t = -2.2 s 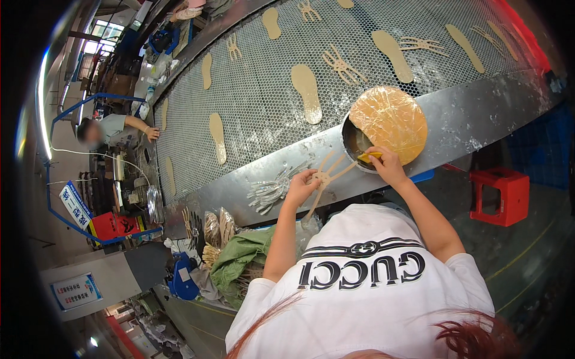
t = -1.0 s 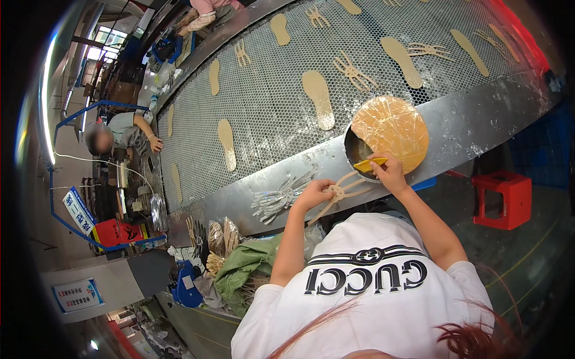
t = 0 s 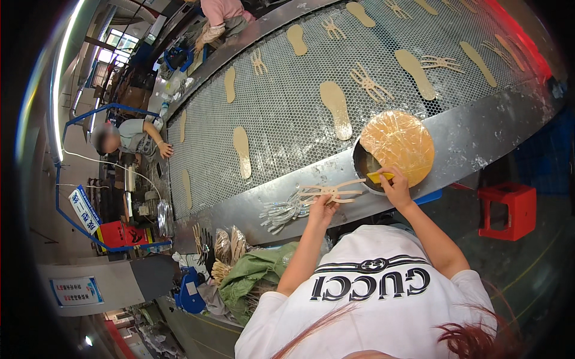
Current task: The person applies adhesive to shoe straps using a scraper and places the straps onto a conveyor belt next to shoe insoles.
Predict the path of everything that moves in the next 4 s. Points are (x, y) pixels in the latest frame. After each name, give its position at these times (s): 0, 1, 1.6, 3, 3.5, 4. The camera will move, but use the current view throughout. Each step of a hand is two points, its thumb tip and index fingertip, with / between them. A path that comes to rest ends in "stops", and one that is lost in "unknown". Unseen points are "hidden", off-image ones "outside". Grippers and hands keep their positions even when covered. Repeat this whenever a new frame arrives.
yellow glue scraper: (380, 176) (371, 173) (366, 175) (367, 170) (387, 164) (385, 164)
beige and silver shoe strap: (330, 192) (326, 189) (308, 183) (294, 193) (271, 156) (280, 155)
left hand: (327, 194)/(326, 190) (331, 192)/(329, 189) (311, 190)/(309, 186) (315, 185)/(314, 184) (298, 141)/(300, 142) (311, 195)/(300, 185)
right hand: (381, 177)/(380, 174) (374, 174)/(373, 170) (369, 176)/(368, 171) (369, 168)/(367, 164) (390, 160)/(390, 157) (388, 160)/(388, 156)

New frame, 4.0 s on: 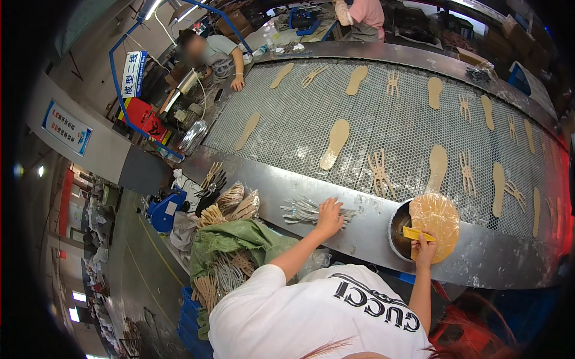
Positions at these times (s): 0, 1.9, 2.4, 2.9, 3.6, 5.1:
left hand: (343, 216)/(341, 202) (330, 222)/(319, 203) unknown

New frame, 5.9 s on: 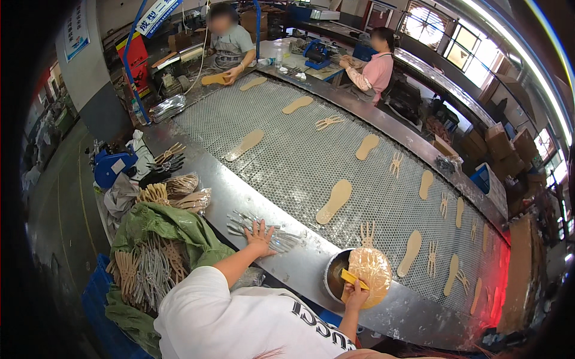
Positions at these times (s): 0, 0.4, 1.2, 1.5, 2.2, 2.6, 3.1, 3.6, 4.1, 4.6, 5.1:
yellow glue scraper: (354, 280) (354, 281) (352, 279) (351, 278) (352, 278) (351, 279) (351, 278) (345, 279) (339, 274) (341, 278) (335, 274)
beige and silver shoe strap: hidden hidden hidden hidden (267, 227) (267, 230) (268, 234) (268, 234) (299, 257) stops
right hand: (357, 280)/(360, 278) (357, 281)/(361, 279) (356, 280)/(359, 277) (356, 279)/(358, 276) (356, 278)/(358, 276) (356, 279)/(357, 277) (356, 279)/(358, 276) (349, 281)/(353, 277) (338, 282)/(340, 278) (341, 281)/(343, 278) (338, 276)/(339, 273)

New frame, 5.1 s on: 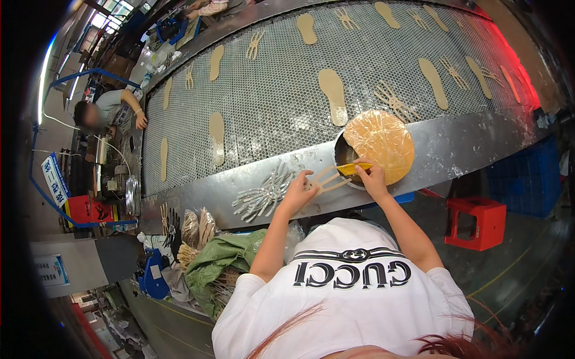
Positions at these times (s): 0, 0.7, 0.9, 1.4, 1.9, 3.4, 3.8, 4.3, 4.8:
beige and silver shoe strap: (314, 186) (313, 187) (307, 187) (318, 189) (312, 191) (311, 184) (305, 184) (309, 177) (303, 176)
left hand: (316, 188)/(311, 173) (314, 189)/(306, 175) (309, 188)/(302, 174) (320, 188)/(316, 170) (314, 191)/(310, 172) (310, 183)/(306, 179) (305, 185)/(301, 180) (309, 178)/(303, 174) (303, 176)/(297, 173)

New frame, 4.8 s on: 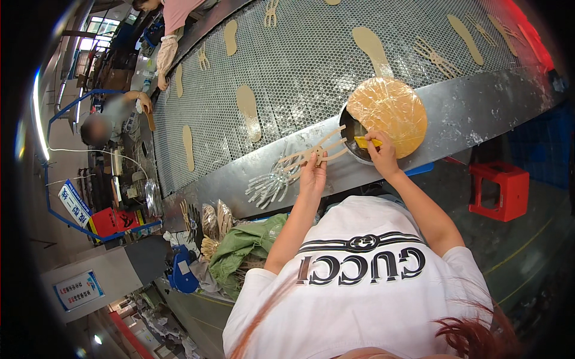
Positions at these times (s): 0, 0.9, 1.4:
beige and silver shoe strap: (315, 153) (303, 131) (318, 75)
left hand: (315, 154)/(308, 151) (298, 127)/(292, 125) (305, 146)/(287, 135)
right hand: (371, 141)/(369, 138) (379, 142)/(378, 140) (382, 134)/(381, 131)

